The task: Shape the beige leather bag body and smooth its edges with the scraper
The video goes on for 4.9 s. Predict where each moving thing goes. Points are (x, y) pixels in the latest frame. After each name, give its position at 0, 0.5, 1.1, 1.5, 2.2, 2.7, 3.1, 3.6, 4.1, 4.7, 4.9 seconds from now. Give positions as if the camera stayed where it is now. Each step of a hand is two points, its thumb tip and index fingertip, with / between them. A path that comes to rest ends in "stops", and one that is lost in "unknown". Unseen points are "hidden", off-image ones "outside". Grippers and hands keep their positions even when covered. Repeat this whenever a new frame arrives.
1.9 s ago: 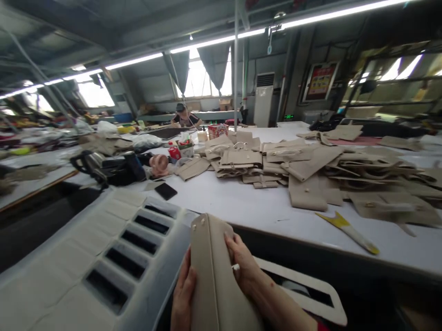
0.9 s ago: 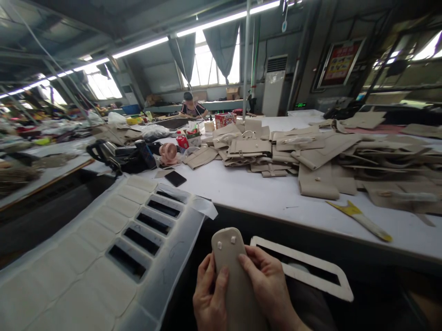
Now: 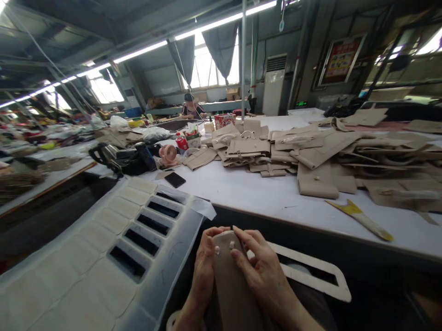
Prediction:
beige leather bag with studded base: (233, 285) (234, 289) (228, 282) (242, 283) (235, 291) (227, 289) (223, 294) (214, 293) (222, 305) (221, 279) (226, 277)
left hand: (209, 238)/(221, 231) (205, 238)/(228, 233) (213, 240)/(225, 238) (225, 244)/(233, 239) (189, 251)/(224, 232) (216, 243)/(215, 237) (221, 245)/(222, 239) (171, 265)/(168, 265) outside/(209, 302) (214, 259)/(215, 249) (216, 253)/(221, 254)
right hand: (236, 251)/(233, 229) (236, 247)/(237, 246) (233, 287)/(223, 288) (242, 319)/(240, 330) (244, 267)/(252, 255) (233, 277)/(234, 273) (226, 262)/(228, 274) (254, 308)/(252, 284) (237, 273)/(237, 265) (226, 252)/(228, 263) (228, 250)/(232, 264)

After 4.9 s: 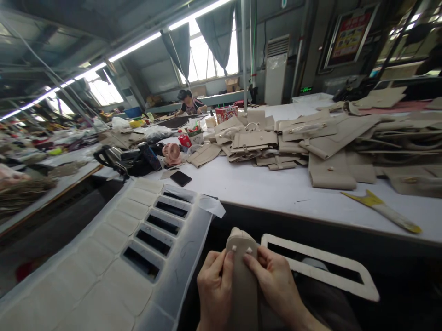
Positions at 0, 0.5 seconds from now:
left hand: (229, 256)/(235, 256) (234, 257)/(240, 275)
right hand: (243, 253)/(247, 266) (258, 245)/(254, 262)

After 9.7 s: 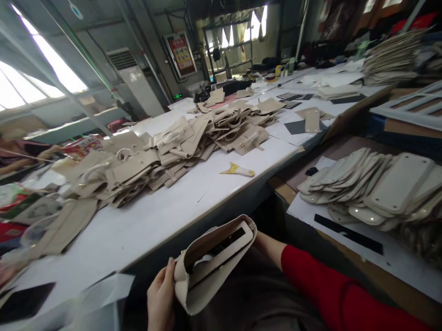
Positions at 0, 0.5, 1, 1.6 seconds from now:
beige leather bag body: (213, 265) (217, 260) (220, 256) (212, 258)
cream slotted frame insert: (221, 255) (220, 251) (218, 248) (212, 253)

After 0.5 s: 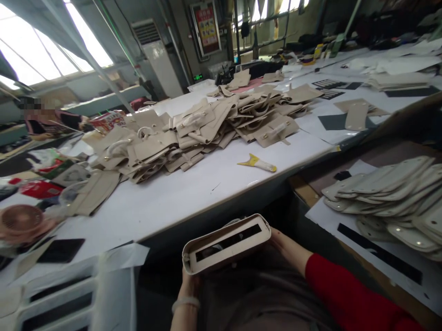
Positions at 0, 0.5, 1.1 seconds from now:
cream slotted frame insert: (233, 245) (232, 241) (224, 245)

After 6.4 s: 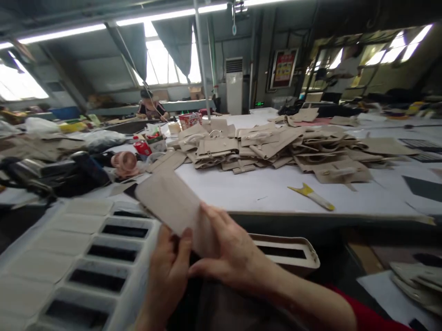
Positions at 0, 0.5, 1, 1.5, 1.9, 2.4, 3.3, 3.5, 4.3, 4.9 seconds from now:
beige leather bag body: (280, 260) (280, 260) (276, 262) (264, 266) (262, 267) (263, 267) (268, 261) (269, 263) (273, 260) (270, 263)
cream rounded base panel: (178, 210) (280, 202) (277, 220) (266, 238) (265, 247) (263, 247) (273, 249) stops
left hand: (198, 228)/(196, 218) (242, 221)/(230, 192) (245, 237)/(247, 230) (223, 238)/(231, 235) (223, 241)/(237, 237) (222, 242)/(233, 234) (223, 243)/(231, 237) (223, 242)/(231, 237) (233, 235)/(237, 234) (226, 239)/(236, 240)
right hand: (188, 276)/(197, 205) (294, 231)/(295, 195) (295, 244)/(289, 212) (288, 251)/(267, 226) (293, 262)/(264, 237) (271, 249)/(262, 240) (245, 254)/(235, 247) stops

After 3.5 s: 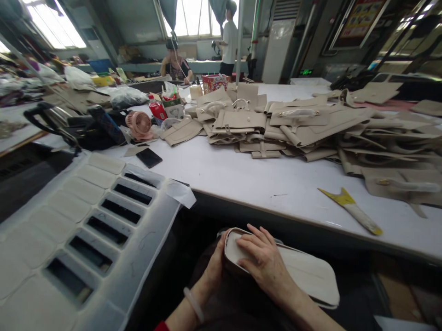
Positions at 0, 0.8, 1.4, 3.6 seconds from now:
beige leather bag body: (271, 279) (277, 279) (273, 279) (288, 266)
cream rounded base panel: (281, 268) (285, 267) (284, 267) (306, 269)
left hand: (222, 236)/(233, 231) (235, 234)/(240, 232) (226, 234)/(237, 236) (239, 238)/(238, 223)
right hand: (244, 259)/(235, 246) (242, 256)/(236, 244) (243, 257)/(235, 245) (276, 244)/(268, 230)

